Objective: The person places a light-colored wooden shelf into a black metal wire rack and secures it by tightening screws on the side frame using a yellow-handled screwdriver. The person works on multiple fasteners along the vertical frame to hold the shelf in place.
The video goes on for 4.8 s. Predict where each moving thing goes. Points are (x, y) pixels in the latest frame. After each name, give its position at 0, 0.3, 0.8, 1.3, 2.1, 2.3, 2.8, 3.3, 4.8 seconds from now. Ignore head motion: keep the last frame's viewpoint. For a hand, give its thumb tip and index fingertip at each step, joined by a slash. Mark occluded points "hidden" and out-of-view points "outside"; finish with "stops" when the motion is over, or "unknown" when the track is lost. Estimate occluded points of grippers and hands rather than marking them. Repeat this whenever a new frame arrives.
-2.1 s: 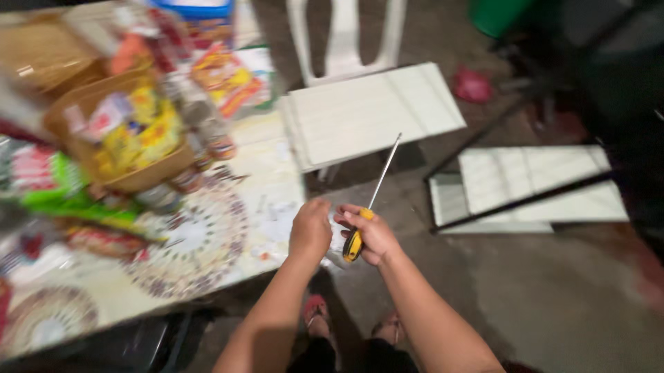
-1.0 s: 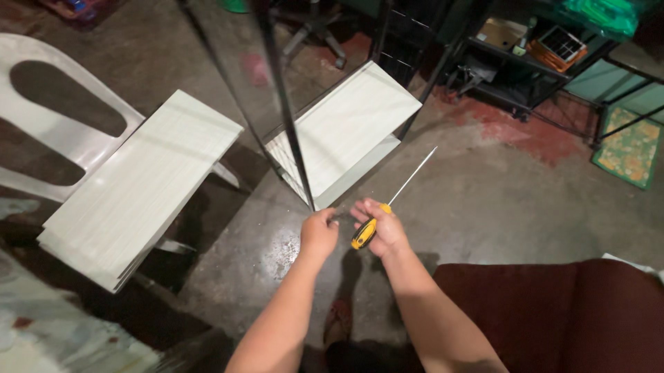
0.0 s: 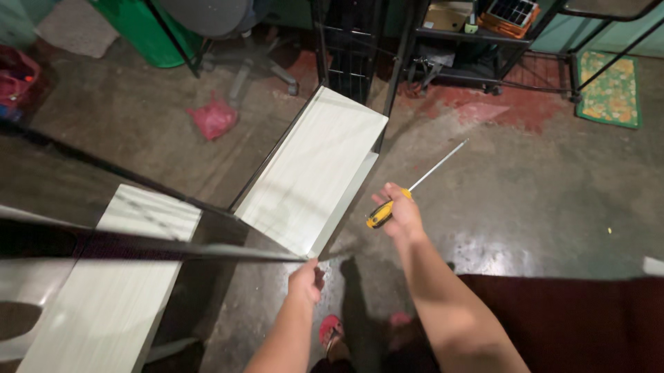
yellow-handled screwdriver: (404, 196) (395, 175) (389, 134) (397, 109) (394, 109) (401, 120) (388, 147) (376, 163) (351, 193)
black metal wire rack: (306, 155) (306, 155) (306, 155) (311, 153) (301, 158) (302, 155) (296, 142) (287, 148) (290, 148)
light wooden shelf board: (313, 169) (313, 169) (307, 163) (316, 159) (310, 167) (307, 159) (296, 147) (288, 149) (286, 155)
left hand: (316, 259)/(316, 262) (310, 246)/(309, 250) (306, 225)/(308, 228) (297, 222)/(297, 220) (286, 239)/(284, 238) (269, 230)/(271, 231) (232, 198)/(234, 198) (230, 185)/(230, 184) (269, 180)/(272, 179)
right hand: (389, 186)/(388, 183) (383, 167)/(382, 167) (377, 130)/(380, 126) (387, 105)/(395, 100) (384, 104)/(389, 101) (391, 114)/(397, 112) (379, 139)/(385, 142) (366, 157)/(371, 159) (339, 188)/(347, 184)

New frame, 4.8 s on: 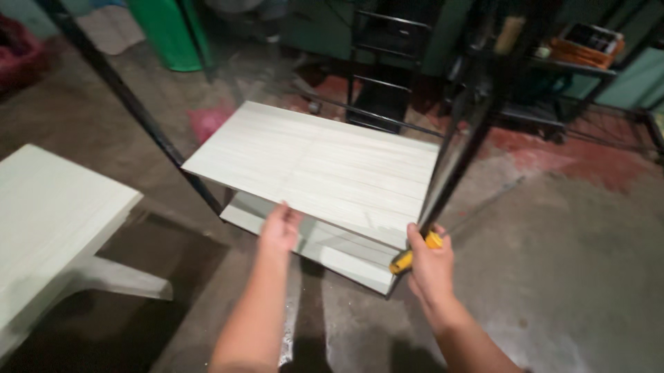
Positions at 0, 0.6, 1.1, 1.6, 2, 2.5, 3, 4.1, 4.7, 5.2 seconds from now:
yellow-handled screwdriver: (433, 240) (428, 259) (410, 265) (425, 273) (419, 290) (391, 291) (399, 306) (428, 321) stops
black metal wire rack: (327, 155) (344, 160) (341, 174) (341, 181) (341, 173) (334, 180) (326, 180) (326, 187) stops
light wooden shelf board: (316, 168) (334, 172) (319, 172) (327, 174) (329, 167) (319, 172) stops
small metal screw: hidden hidden hidden hidden hidden hidden (350, 260) (367, 264) stops
left hand: (284, 202)/(289, 200) (361, 239)/(336, 219) (343, 234)/(341, 230) (364, 250)/(368, 256) (362, 250)/(369, 249) (347, 247)/(355, 253) (330, 242)/(338, 243) stops
right hand: (412, 227)/(424, 223) (410, 246)/(414, 242) (388, 257)/(394, 240) (406, 269)/(400, 257) (402, 288)/(397, 279) (376, 286)/(364, 279) (388, 318)/(389, 302) (452, 347)/(435, 323) stops

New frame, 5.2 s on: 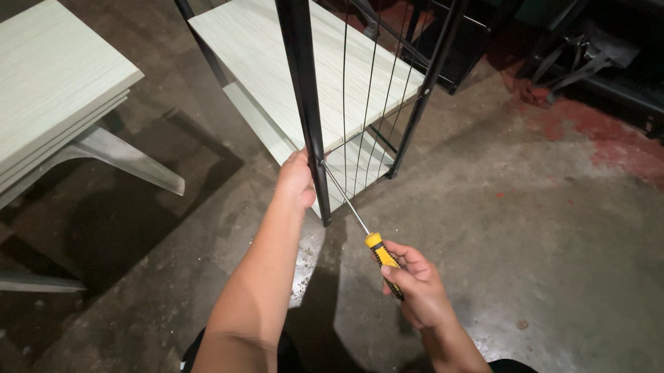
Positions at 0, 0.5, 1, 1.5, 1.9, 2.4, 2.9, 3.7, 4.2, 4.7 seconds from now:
right hand: (387, 269)/(383, 245) (386, 269)/(384, 245) (416, 259)/(395, 236) (396, 270)/(390, 237) (390, 269)/(391, 241) (398, 253)/(386, 245) (408, 262)/(396, 234) (392, 271)/(396, 242) (389, 267)/(391, 244) (418, 273)/(394, 245)

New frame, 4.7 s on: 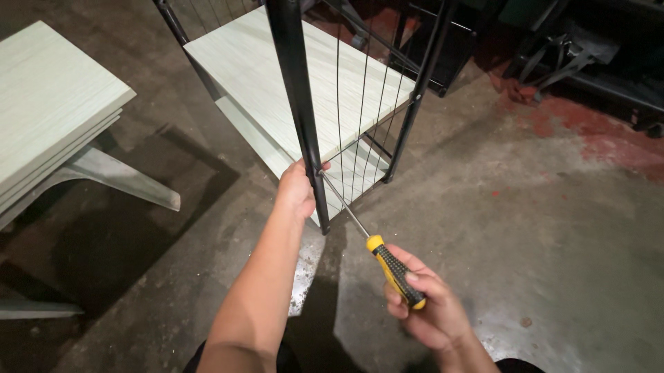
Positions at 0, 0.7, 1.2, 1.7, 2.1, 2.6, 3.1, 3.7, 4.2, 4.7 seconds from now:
yellow-handled screwdriver: (375, 243) (385, 240) (379, 240) (380, 240) (380, 238) (380, 241) (378, 237) (387, 233) (386, 233) (391, 226)
left hand: (308, 157)/(320, 157) (307, 157)/(319, 158) (305, 157)/(316, 159) (305, 155)/(319, 155) (307, 155)/(320, 155) (307, 155)/(315, 157) (307, 158)/(306, 155) (309, 157)/(307, 156) (307, 159)/(295, 155) (305, 158)/(302, 152)
right hand: (412, 278)/(388, 251) (414, 248)/(410, 249) (396, 264)/(405, 249) (398, 262)/(403, 249) (409, 270)/(398, 248) (416, 265)/(398, 255) (391, 275)/(399, 249) (402, 267)/(404, 244) (426, 251)/(412, 249) (408, 262)/(420, 240)

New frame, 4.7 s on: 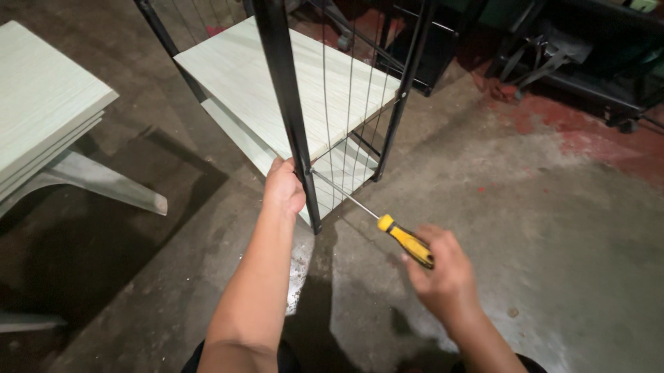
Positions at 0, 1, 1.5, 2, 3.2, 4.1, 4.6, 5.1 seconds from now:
yellow-handled screwdriver: (386, 223) (380, 232) (380, 236) (381, 236) (381, 236) (387, 236) (416, 230) (351, 179)
right hand: (404, 258)/(415, 236) (399, 262)/(411, 248) (391, 267)/(400, 245) (402, 260)/(396, 249) (401, 260)/(397, 241) (393, 263)/(401, 242) (419, 263)/(411, 244) (331, 172)/(329, 176)

